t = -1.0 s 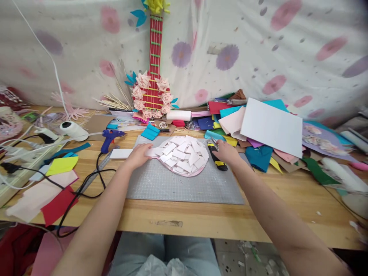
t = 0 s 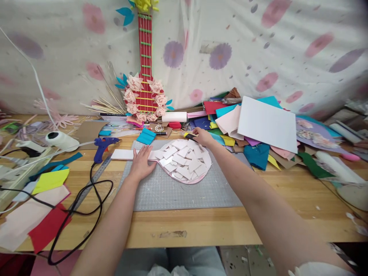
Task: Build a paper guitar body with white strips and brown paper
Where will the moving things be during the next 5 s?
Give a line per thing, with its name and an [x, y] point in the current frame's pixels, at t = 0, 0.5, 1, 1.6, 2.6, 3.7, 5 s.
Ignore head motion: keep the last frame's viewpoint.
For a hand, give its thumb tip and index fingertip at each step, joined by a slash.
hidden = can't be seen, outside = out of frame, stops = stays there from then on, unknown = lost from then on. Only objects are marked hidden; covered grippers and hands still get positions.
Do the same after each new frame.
brown crepe paper roll: hidden hidden hidden hidden [165, 123] [164, 215] [173, 189]
pale pink paper sheet: [229, 121] [229, 121] [234, 120] [234, 127] stops
left hand: [155, 161]/[153, 147] [149, 156]/[148, 142] [139, 154]/[138, 145] [129, 151]/[133, 152] [145, 142]/[149, 145] [153, 158]/[146, 162] [154, 173]/[148, 184]
right hand: [195, 138]/[193, 134] [224, 129]/[220, 126] [227, 132]/[229, 130] [217, 113]/[219, 111] [173, 139]/[160, 140] [151, 179]/[151, 168] [184, 134]/[187, 137]

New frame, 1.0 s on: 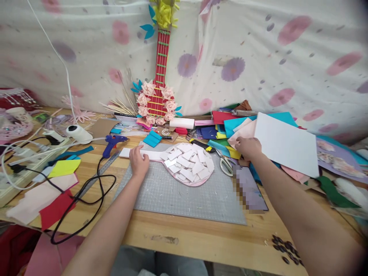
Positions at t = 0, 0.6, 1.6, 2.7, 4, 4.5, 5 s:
brown crepe paper roll: hidden hidden [170, 129] [159, 217] [172, 193] [158, 204] [158, 198]
clear plastic wrapper: hidden hidden hidden hidden [157, 248] outside hidden
left hand: [144, 154]/[144, 146] [135, 150]/[138, 152] [151, 144]/[154, 147] [156, 160]/[149, 163] [155, 175]/[148, 184] [168, 160]/[167, 159] [161, 148]/[166, 150]
right hand: [234, 143]/[237, 141] [226, 123]/[228, 122] [177, 144]/[164, 144] [151, 180]/[153, 169] [188, 141]/[191, 144] [177, 142]/[178, 144] [159, 156]/[160, 161]

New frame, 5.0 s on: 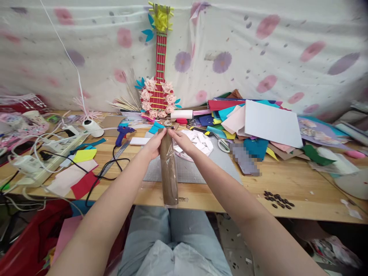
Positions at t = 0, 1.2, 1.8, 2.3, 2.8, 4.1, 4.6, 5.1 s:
brown crepe paper roll: [168, 167] [185, 145] [171, 158] [152, 156] [152, 155] [164, 156] [168, 155] [176, 152]
clear plastic wrapper: [169, 172] hidden [62, 194] stops
right hand: [167, 132]/[168, 138] [198, 121]/[204, 116] [202, 142]/[203, 131] [252, 172]/[261, 162] [246, 165]/[257, 157] [164, 142]/[165, 139] [160, 144]/[168, 133] [171, 147]/[178, 132]

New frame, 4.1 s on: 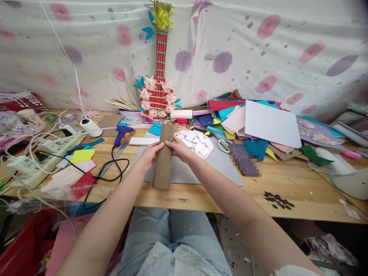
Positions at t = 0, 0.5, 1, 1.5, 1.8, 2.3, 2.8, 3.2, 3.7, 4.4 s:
white paper guitar body: [193, 143] [193, 143] [193, 143] [193, 143] [193, 143] [189, 143] [179, 143] [163, 159] stops
brown crepe paper roll: [164, 156] [169, 155] [177, 153] [185, 150] [192, 147] [227, 126] [234, 119] [187, 116] [184, 134] [190, 130]
left hand: [165, 142]/[166, 143] [162, 139]/[168, 139] [170, 137]/[176, 136] [168, 126]/[174, 126] [169, 131]/[171, 132] [170, 148]/[167, 138] [162, 160]/[155, 153] [167, 127]/[165, 136] [184, 136]/[183, 128] [170, 127]/[171, 124]
right hand: [164, 142]/[165, 140] [160, 145]/[168, 133] [171, 147]/[178, 132] [193, 137]/[190, 134] [207, 135]/[205, 132] [235, 120]/[235, 117] [235, 115]/[239, 111] [195, 128]/[190, 123] [188, 133]/[183, 129] [203, 132]/[204, 131]

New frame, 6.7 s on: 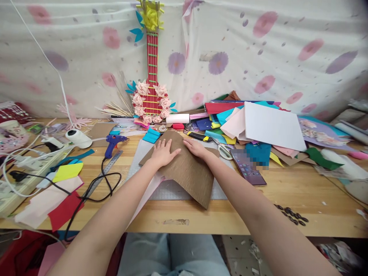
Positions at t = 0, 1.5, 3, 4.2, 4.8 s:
left hand: [180, 150]/[171, 140] [163, 145]/[156, 142] [157, 147]/[153, 147] [158, 144]/[154, 146] [168, 151]/[156, 143]
right hand: [183, 141]/[180, 140] [168, 143]/[171, 140] [173, 144]/[178, 139] [176, 141]/[181, 138] [175, 144]/[180, 140]

